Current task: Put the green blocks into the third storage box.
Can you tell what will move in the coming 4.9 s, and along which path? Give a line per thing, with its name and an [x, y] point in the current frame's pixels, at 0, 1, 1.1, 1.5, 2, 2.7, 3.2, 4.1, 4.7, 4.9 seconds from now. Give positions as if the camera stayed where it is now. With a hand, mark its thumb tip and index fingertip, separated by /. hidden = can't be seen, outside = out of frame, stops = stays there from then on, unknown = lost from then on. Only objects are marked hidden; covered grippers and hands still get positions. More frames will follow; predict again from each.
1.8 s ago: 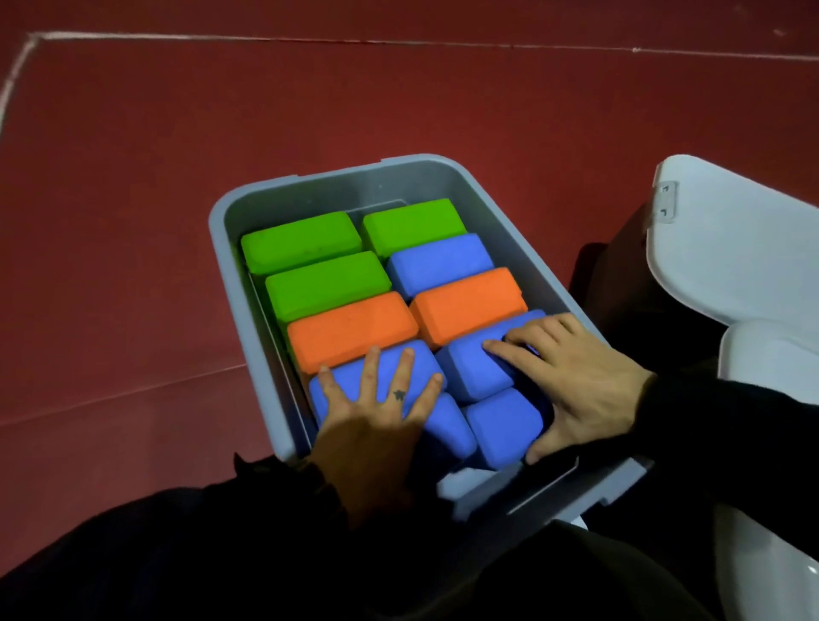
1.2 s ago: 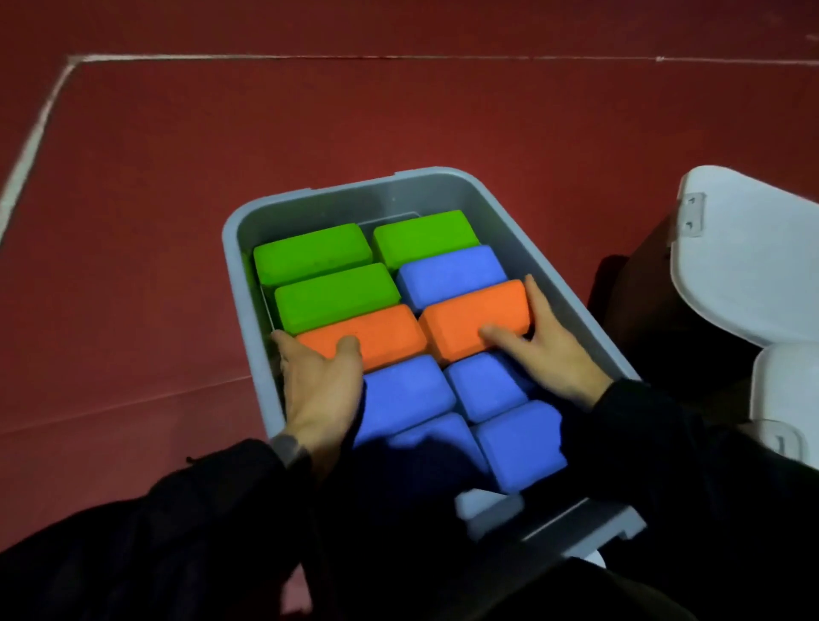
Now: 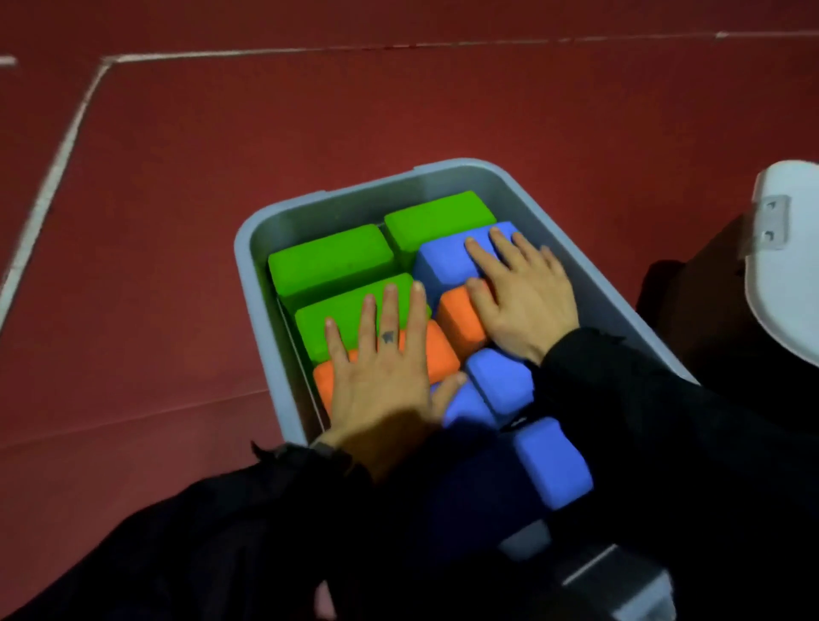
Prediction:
orange foam block: [384, 362] [384, 362] [384, 362] [384, 362] [384, 362] [384, 362] [384, 362] [384, 362] [395, 342] [398, 339]
orange foam block: [467, 316] [467, 316] [467, 316] [467, 316] [467, 316] [467, 316] [467, 316] [467, 316] [497, 301] [495, 299]
left hand: [460, 379]/[415, 299] [472, 536]/[457, 407] [467, 521]/[456, 402] [472, 543]/[471, 398] [497, 542]/[474, 406] [492, 402]/[444, 342] [478, 393]/[441, 308] [428, 335]/[390, 274] [366, 329]/[302, 326] [384, 312]/[311, 325]
right hand: [462, 287]/[468, 246] [556, 465]/[523, 361] [554, 458]/[525, 358] [547, 479]/[520, 356] [542, 475]/[514, 365] [506, 332]/[500, 299] [434, 293]/[437, 270] [446, 297]/[454, 253] [552, 292]/[554, 287] [537, 300]/[551, 281]

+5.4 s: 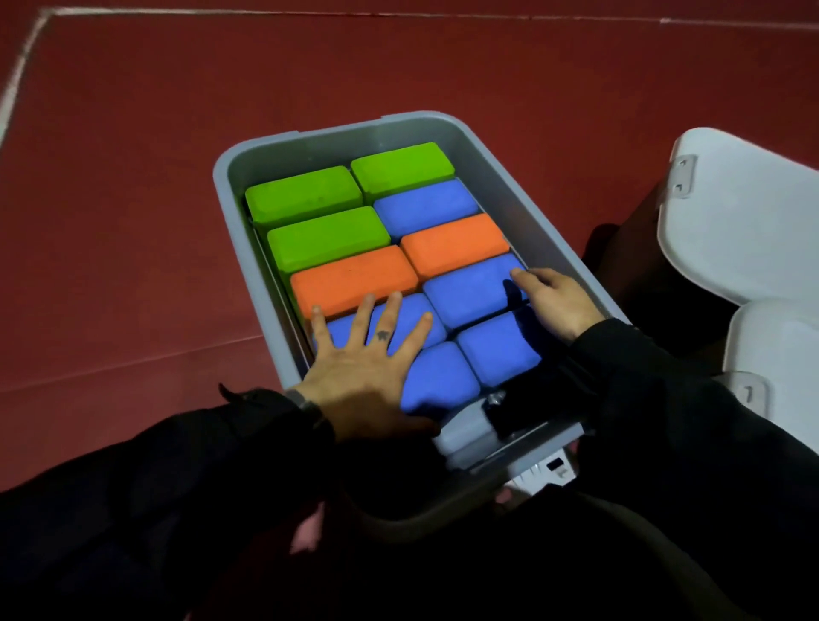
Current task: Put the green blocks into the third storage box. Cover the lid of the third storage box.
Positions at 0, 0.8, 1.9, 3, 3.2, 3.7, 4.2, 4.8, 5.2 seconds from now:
left hand: [443, 416]/[423, 310] [451, 354]/[425, 277] [417, 310]/[391, 263] unknown
right hand: [511, 268]/[517, 274] [495, 289]/[487, 258] [480, 271]/[474, 259] unknown

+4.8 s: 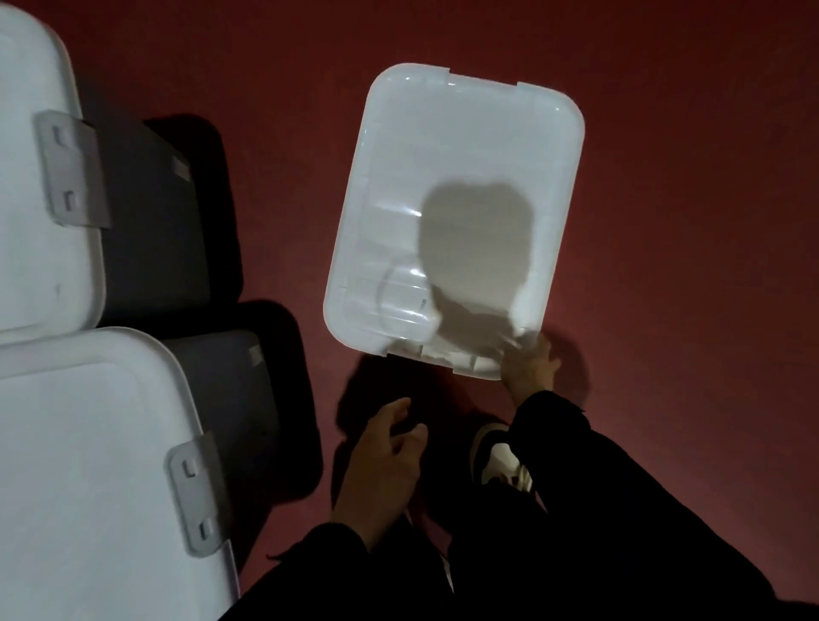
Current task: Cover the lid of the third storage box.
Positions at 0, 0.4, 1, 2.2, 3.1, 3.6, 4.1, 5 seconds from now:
white plastic box lid: [454, 220] [451, 242] hidden outside outside outside outside outside
left hand: [418, 424]/[410, 394] [430, 487]/[415, 442] unknown
right hand: [510, 352]/[531, 346] [515, 386]/[520, 375] unknown

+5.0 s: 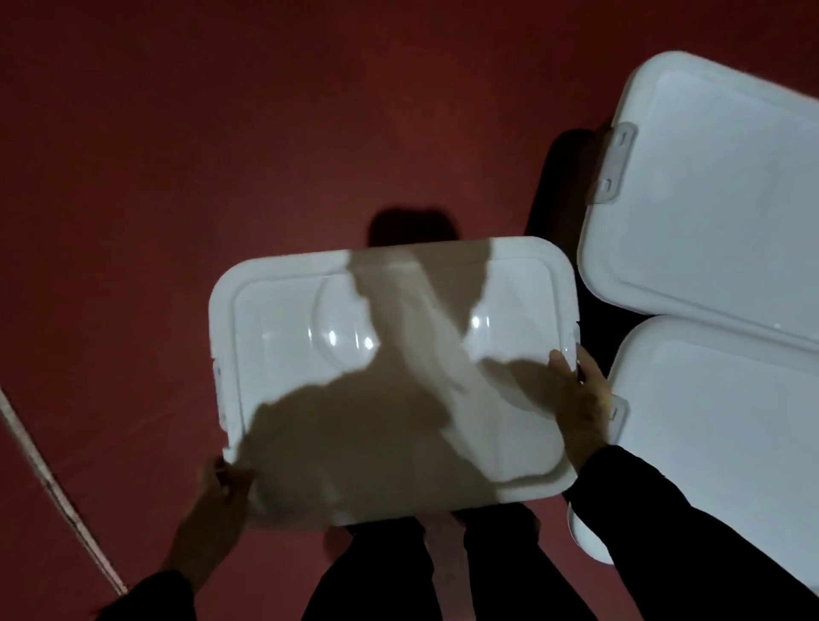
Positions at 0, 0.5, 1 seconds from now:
gray storage box: [397, 391] [409, 377] [391, 379]
left hand: [261, 463]/[239, 465] [229, 415]/[223, 418] [246, 420]/[241, 444]
right hand: [556, 358]/[550, 342] [539, 342]/[586, 334] [550, 347]/[567, 360]

